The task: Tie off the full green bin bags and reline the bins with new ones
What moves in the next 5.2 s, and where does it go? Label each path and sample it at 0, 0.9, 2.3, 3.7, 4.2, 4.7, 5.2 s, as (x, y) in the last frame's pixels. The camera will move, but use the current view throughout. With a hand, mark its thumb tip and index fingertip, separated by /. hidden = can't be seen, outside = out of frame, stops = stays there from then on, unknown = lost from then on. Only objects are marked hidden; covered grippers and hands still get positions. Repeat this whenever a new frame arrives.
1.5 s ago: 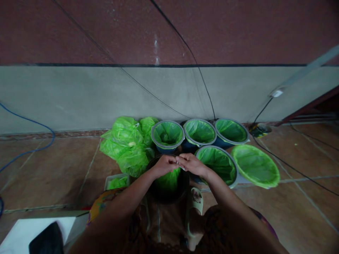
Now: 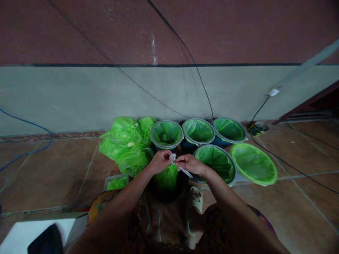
full green bin bag with white drawstring: (166, 178) (171, 178) (159, 183) (70, 148) (78, 150) hidden hidden
empty green bin liner: (117, 184) (117, 184) (117, 184) (117, 184) (119, 190) (115, 188) (108, 176)
left hand: (173, 161)/(173, 160) (176, 159)/(175, 158) (174, 161)/(174, 164) (133, 163)/(125, 152) (116, 185)/(115, 183) (118, 186)/(118, 189) (74, 194)/(87, 181)
right hand: (175, 165)/(176, 169) (175, 158)/(176, 161) (174, 179)/(171, 170) (131, 144)/(134, 132) (135, 145)/(137, 141) (148, 157)/(149, 155) (131, 172)/(119, 151)

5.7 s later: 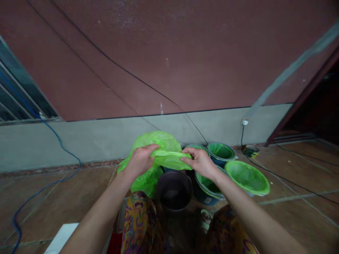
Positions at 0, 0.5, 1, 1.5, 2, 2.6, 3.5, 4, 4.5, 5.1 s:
empty green bin liner: (162, 152) (174, 163) (182, 169) (184, 170) (178, 171) (184, 163) (196, 166) (194, 186) (193, 168) (194, 169)
left hand: (152, 158)/(160, 148) (134, 158)/(136, 144) (146, 173)/(147, 167) (141, 169)/(144, 166) unknown
right hand: (180, 160)/(179, 159) (226, 172)/(214, 159) (225, 174)/(220, 167) (231, 181)/(218, 171) (226, 199)/(219, 181) (243, 185)/(240, 180) (257, 195)/(258, 196) (248, 188)/(251, 188) (254, 191)/(252, 186) (250, 195)/(245, 189)

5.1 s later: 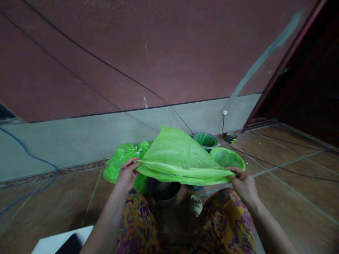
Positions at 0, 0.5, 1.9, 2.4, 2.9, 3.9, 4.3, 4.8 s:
empty green bin liner: (180, 159) (177, 155) (174, 162) (154, 189) (147, 204) (131, 222) (132, 217) (143, 194)
left hand: (141, 163)/(138, 160) (136, 162)/(136, 168) (126, 161)/(125, 164) (109, 164)/(108, 164) (114, 196)/(123, 197) (95, 239)/(96, 232) (93, 226)/(92, 221) (100, 186)/(101, 180)
right hand: (229, 176)/(225, 170) (229, 174)/(224, 168) (202, 200)/(190, 193) unknown

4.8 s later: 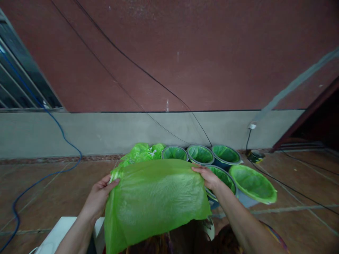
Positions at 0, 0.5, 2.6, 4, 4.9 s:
empty green bin liner: (159, 199) (164, 168) (152, 215) (157, 185) (180, 190)
left hand: (122, 182)/(122, 175) (123, 161)/(120, 146) (120, 202)/(131, 207) (133, 181)/(134, 178) (179, 188)/(180, 185)
right hand: (190, 169)/(188, 166) (207, 157)/(202, 146) (182, 194)/(174, 205) (189, 194)/(189, 193) unknown

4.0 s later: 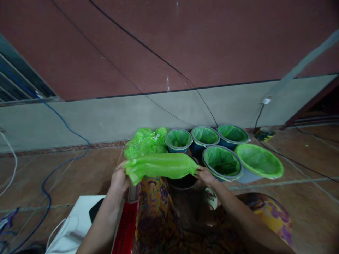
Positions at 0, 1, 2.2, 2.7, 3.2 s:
empty green bin liner: (160, 167) (184, 170) (191, 175) (189, 178) (185, 176)
left hand: (137, 165)/(138, 162) (184, 168)/(184, 166) (179, 159)/(179, 154) (171, 172)/(172, 170) unknown

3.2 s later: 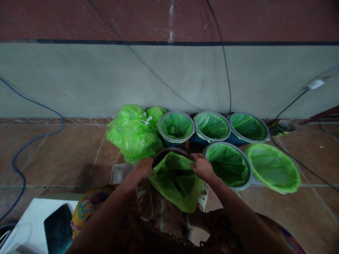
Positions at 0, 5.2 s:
empty green bin liner: (176, 181) (172, 171)
dark brown round bin: (173, 168) (163, 172)
right hand: (192, 165)/(192, 156) (196, 183)/(192, 180)

